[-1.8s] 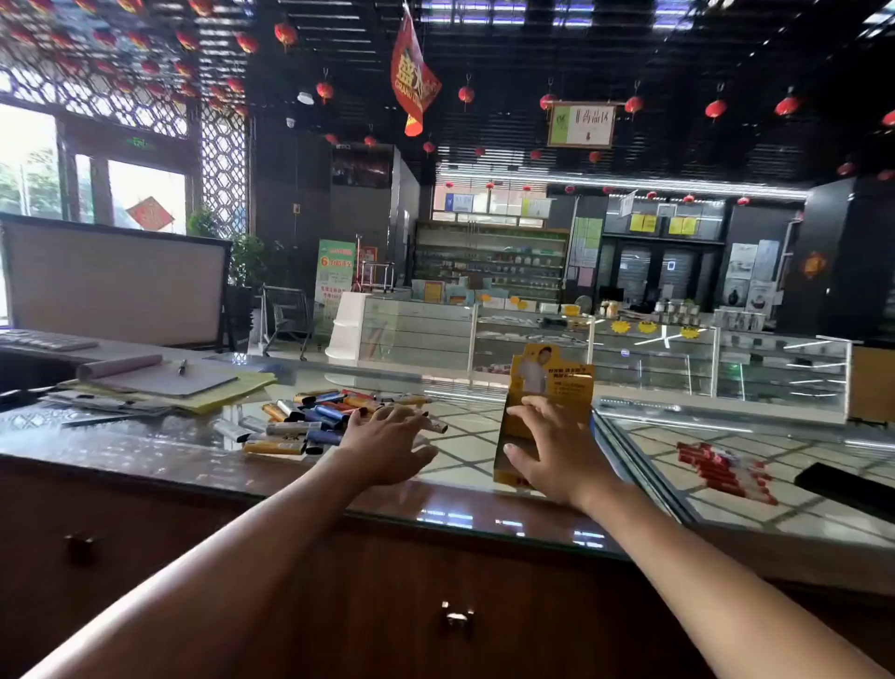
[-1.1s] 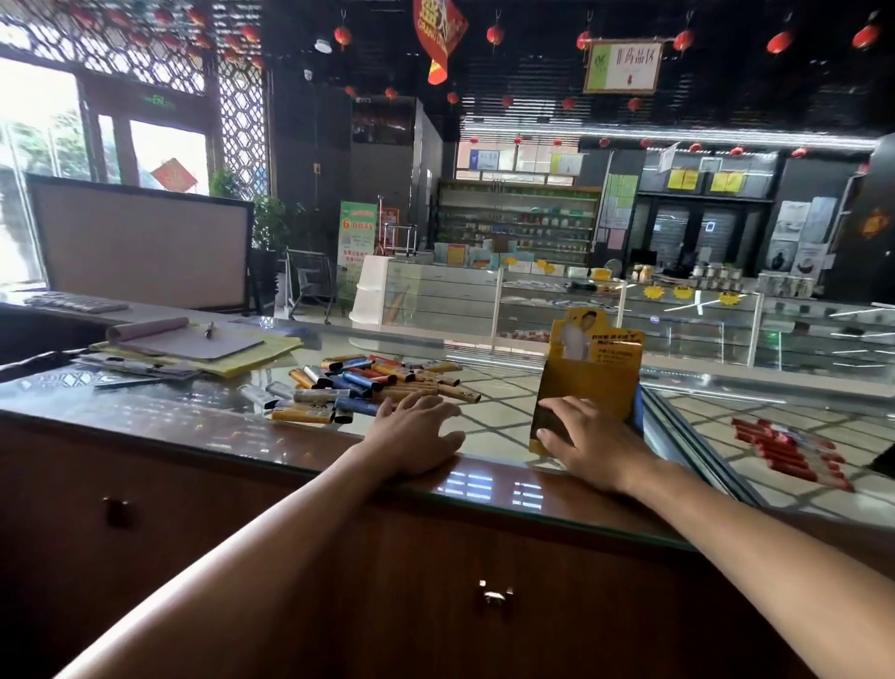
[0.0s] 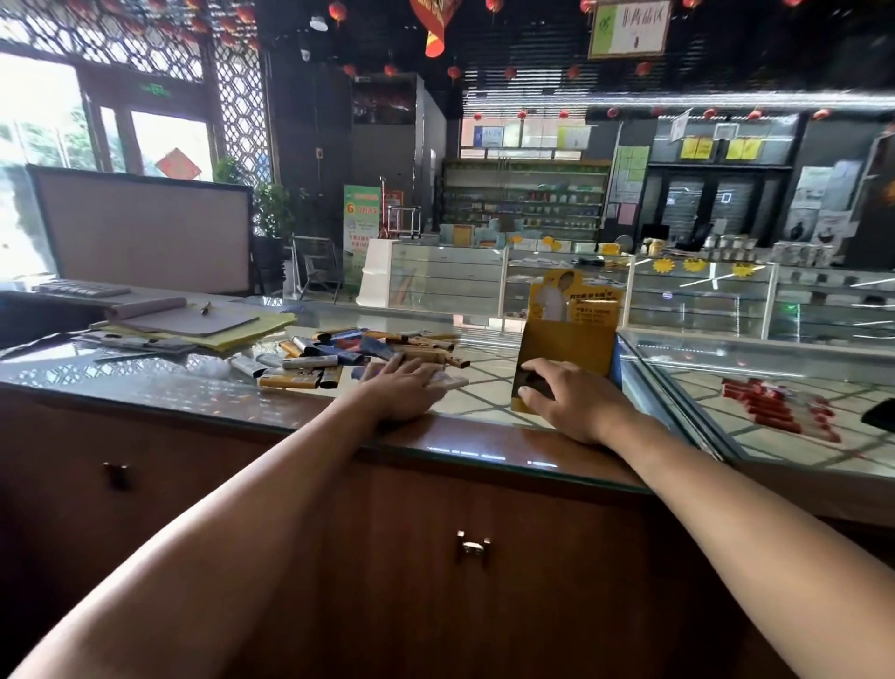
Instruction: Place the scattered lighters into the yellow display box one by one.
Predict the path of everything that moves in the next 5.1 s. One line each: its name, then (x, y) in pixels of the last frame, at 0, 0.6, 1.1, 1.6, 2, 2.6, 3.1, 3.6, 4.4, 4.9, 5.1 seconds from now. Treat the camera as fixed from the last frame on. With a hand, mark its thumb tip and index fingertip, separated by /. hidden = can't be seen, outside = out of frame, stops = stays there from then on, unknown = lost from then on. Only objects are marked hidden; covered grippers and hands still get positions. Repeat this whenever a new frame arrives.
left hand: (449, 385)/(436, 361) (503, 397)/(496, 359) (509, 389)/(508, 358) (512, 389)/(506, 367) (500, 385)/(508, 370) (508, 373)/(505, 367) (466, 380)/(464, 376) (480, 389)/(511, 359) (499, 385)/(518, 368) (518, 362)/(518, 334) (533, 329)/(528, 310)
right hand: (521, 387)/(522, 365) (546, 385)/(546, 361) (542, 376)/(539, 365) (545, 380)/(540, 364) (555, 383)/(541, 369) stops

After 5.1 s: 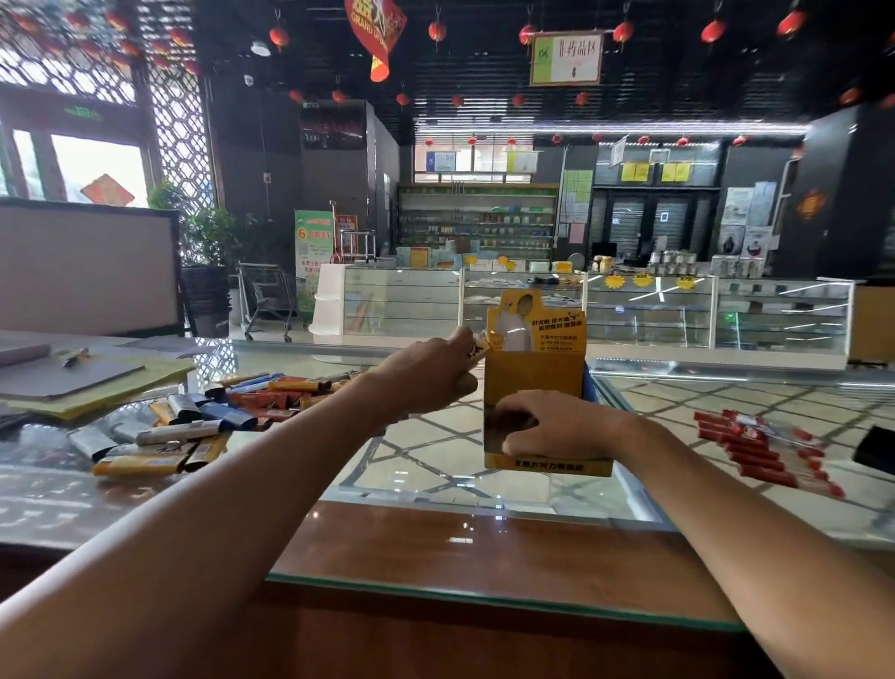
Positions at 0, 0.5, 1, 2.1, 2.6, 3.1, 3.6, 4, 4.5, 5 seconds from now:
yellow lighter: hidden (492, 350) (481, 354) (508, 368) (504, 385) (499, 391) stops
yellow lighter: hidden hidden hidden (474, 360) (478, 362) (479, 361) (479, 355) (490, 360) (505, 352) (497, 353)
yellow lighter: hidden hidden hidden (465, 356) (470, 358) (471, 359) (469, 349) (481, 349) (455, 327) (465, 333)
left hand: (472, 371)/(466, 347) (509, 359)/(499, 352) (491, 364)/(488, 342) (485, 365)/(481, 378) (489, 369)/(486, 384) (489, 368)/(486, 384) (492, 360)/(485, 370) (505, 368)/(494, 374) (490, 340)/(485, 346) (499, 348)/(498, 357)
right hand: (498, 441)/(483, 418) (514, 382)/(506, 373) (495, 340)/(496, 336) (509, 374)/(516, 359) (511, 385)/(510, 359) (512, 384)/(508, 362) (509, 367)/(508, 350) (505, 347)/(502, 349) (525, 336)/(521, 341) (507, 343)/(506, 331)

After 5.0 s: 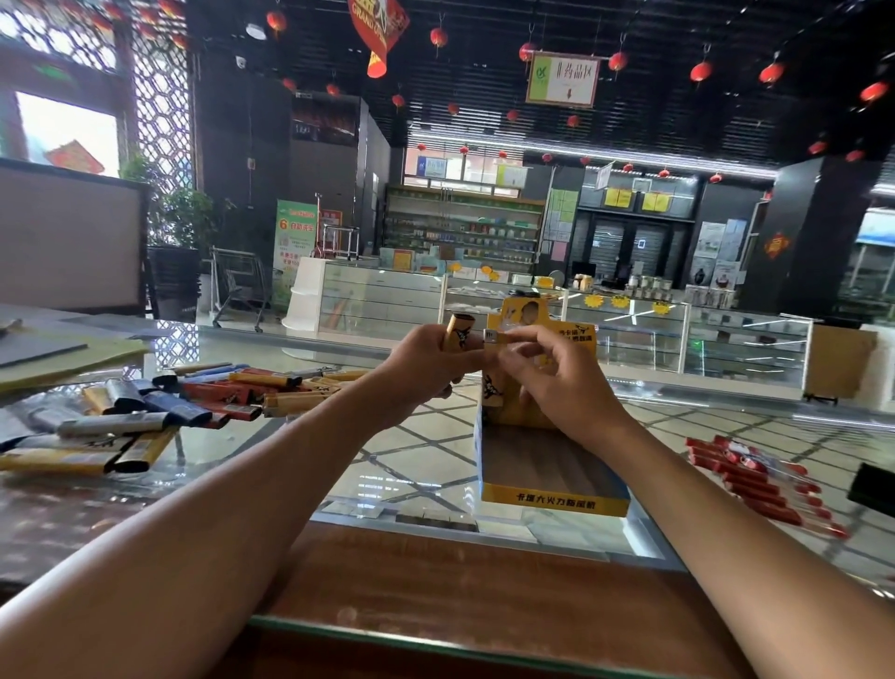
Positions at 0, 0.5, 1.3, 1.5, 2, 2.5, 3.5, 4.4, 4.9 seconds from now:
yellow lighter: (492, 358) (500, 374) (492, 398) (491, 400) (491, 403) (491, 403) hidden hidden hidden
yellow lighter: (457, 335) (451, 332) (456, 344) (460, 343) (481, 356) (486, 347) (499, 382) (494, 400) (494, 404)
left hand: (494, 353)/(491, 363) (481, 346)/(480, 349) (468, 362)/(472, 363) (467, 369)/(472, 360) (482, 368)/(494, 370) (489, 359)/(496, 334) (473, 367)/(471, 359) (484, 390)/(489, 390) (488, 395)/(491, 389)
right hand: (504, 349)/(503, 335) (513, 350)/(508, 342) (501, 378)/(496, 369) (502, 381)/(496, 370) (511, 348)/(509, 320) (501, 364)/(503, 354) (505, 367)/(501, 352) (502, 382)/(501, 366) (497, 387)/(494, 373)

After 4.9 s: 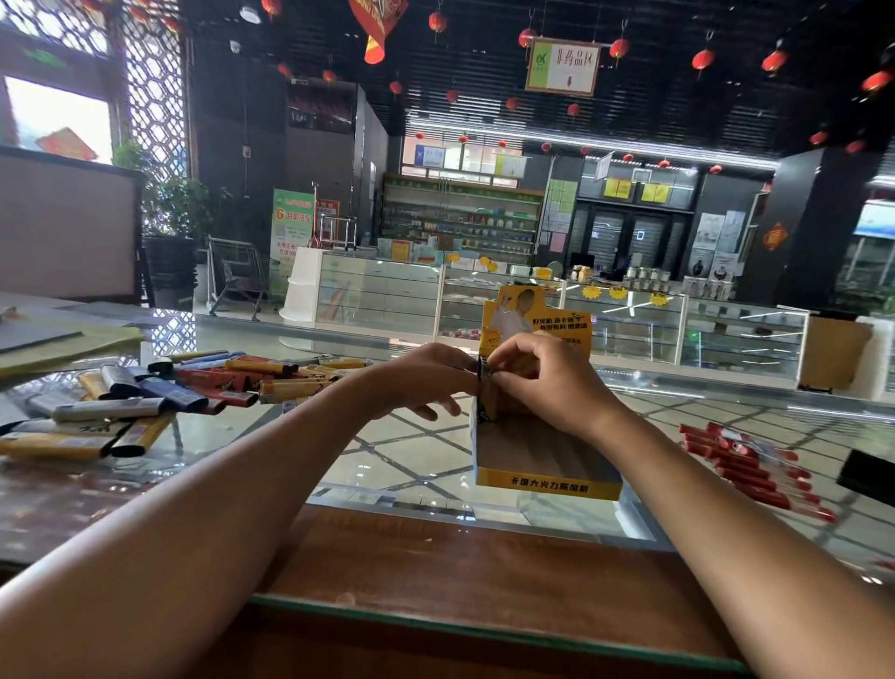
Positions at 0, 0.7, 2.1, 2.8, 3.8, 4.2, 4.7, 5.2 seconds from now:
blue lighter: hidden hidden (370, 411) (428, 438) stops
blue lighter: hidden hidden (336, 425) (362, 449) stops
left hand: (484, 381)/(487, 375) (478, 375)/(488, 375) (364, 384)/(350, 392) (406, 377)/(418, 372) (393, 414)/(397, 398) (395, 419)/(403, 395) (400, 399)/(388, 404) (443, 350)/(438, 358)
right hand: (492, 373)/(490, 360) (483, 461)/(475, 433) (472, 429)/(469, 401) (481, 433)/(478, 406) stops

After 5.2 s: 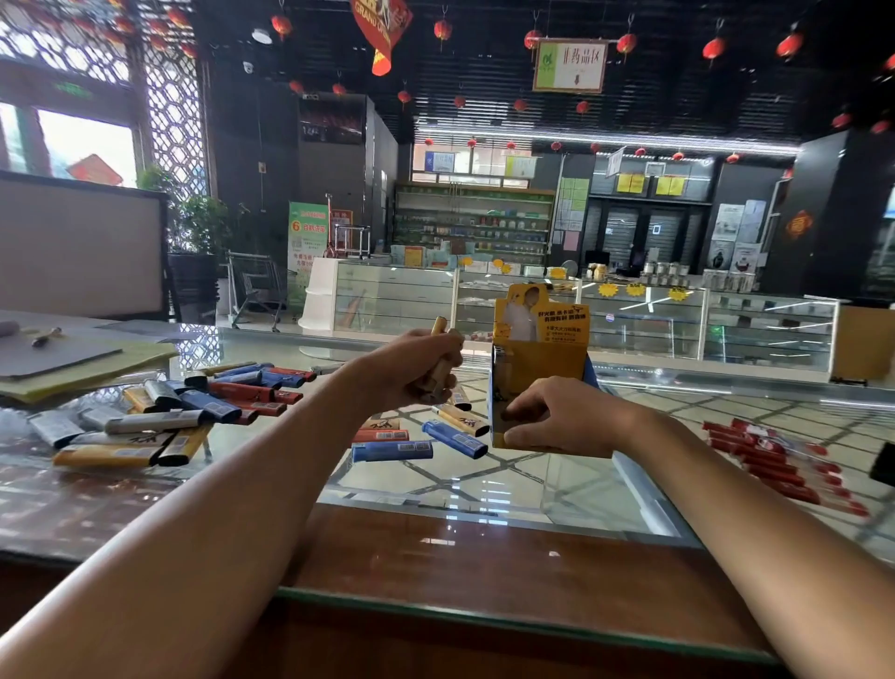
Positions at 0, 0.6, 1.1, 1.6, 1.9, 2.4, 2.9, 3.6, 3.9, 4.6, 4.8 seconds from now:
yellow lighter: hidden (476, 386) (502, 365) (512, 383) (509, 369) (509, 347) (514, 355) (508, 374) (507, 381) stops
yellow lighter: hidden (458, 379) (483, 378) (492, 383) (490, 369) (459, 359) (491, 369) (458, 350) (457, 357) (460, 370) (465, 367)
yellow lighter: (436, 350) (447, 361) (470, 360) (479, 372) (475, 364) (448, 354) (478, 364) (448, 343) (444, 340) stops
left hand: (463, 355)/(458, 363) (486, 373)/(503, 374) (518, 357)/(530, 372) (522, 366)/(530, 382) (513, 351)/(525, 366) (490, 339)/(488, 350) (512, 389)/(507, 390) (482, 335)/(485, 357) (477, 326)/(483, 356) (470, 326)/(481, 357) (470, 327)/(481, 357)
right hand: (503, 432)/(500, 408) (495, 425)/(501, 415) (474, 411)/(487, 311) (468, 418)/(483, 324) (477, 411)/(495, 305) (516, 357)/(524, 326) (529, 348)/(529, 329) (522, 362)/(521, 345) (520, 371)/(515, 353) (512, 380)/(509, 357) (512, 380)/(509, 356)

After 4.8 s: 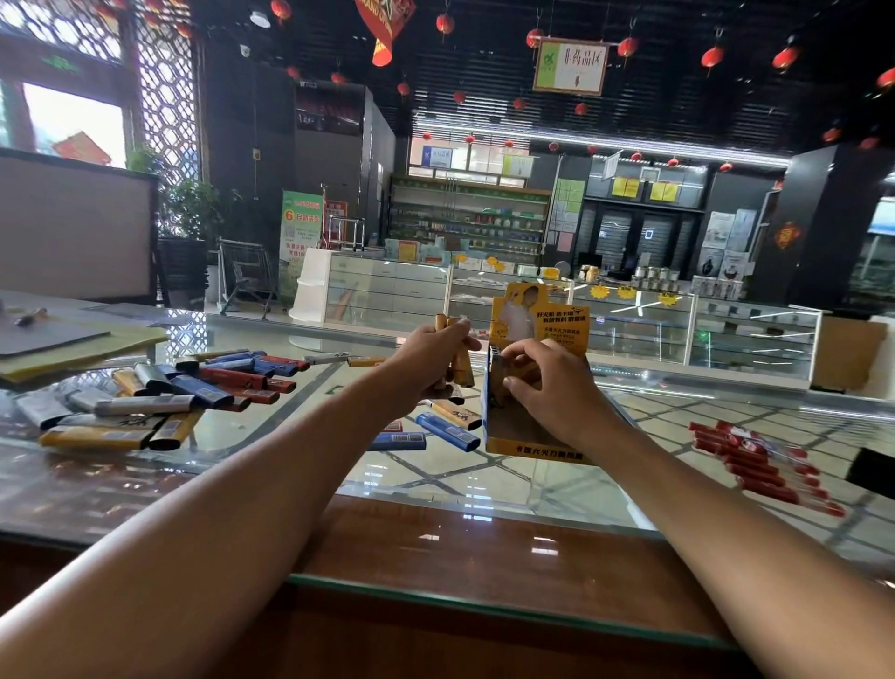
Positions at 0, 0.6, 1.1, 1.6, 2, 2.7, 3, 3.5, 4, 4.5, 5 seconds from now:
yellow lighter: (460, 361) (491, 345) (514, 338) (514, 355) (533, 349) (517, 370) stops
yellow lighter: (441, 330) (446, 326) (458, 339) (468, 348) (457, 336) hidden hidden hidden hidden hidden (465, 339)
left hand: (466, 322)/(476, 352) (480, 321)/(478, 340) (495, 344)/(494, 354) (504, 363)/(498, 366) (485, 333)/(492, 355) (465, 307)/(487, 350) (464, 304)/(486, 349) (461, 301)/(485, 346) (462, 301)/(485, 345) (458, 300)/(485, 345) (455, 291)/(480, 329)
right hand: (506, 376)/(504, 352) (505, 345)/(507, 332) (536, 328)/(542, 310) (526, 337)/(527, 322) (548, 330)/(545, 312) (530, 364)/(525, 346) (530, 361)/(525, 346) (532, 359)/(527, 346) (528, 363)/(523, 348) (532, 372)/(521, 342) (536, 331)/(524, 320)

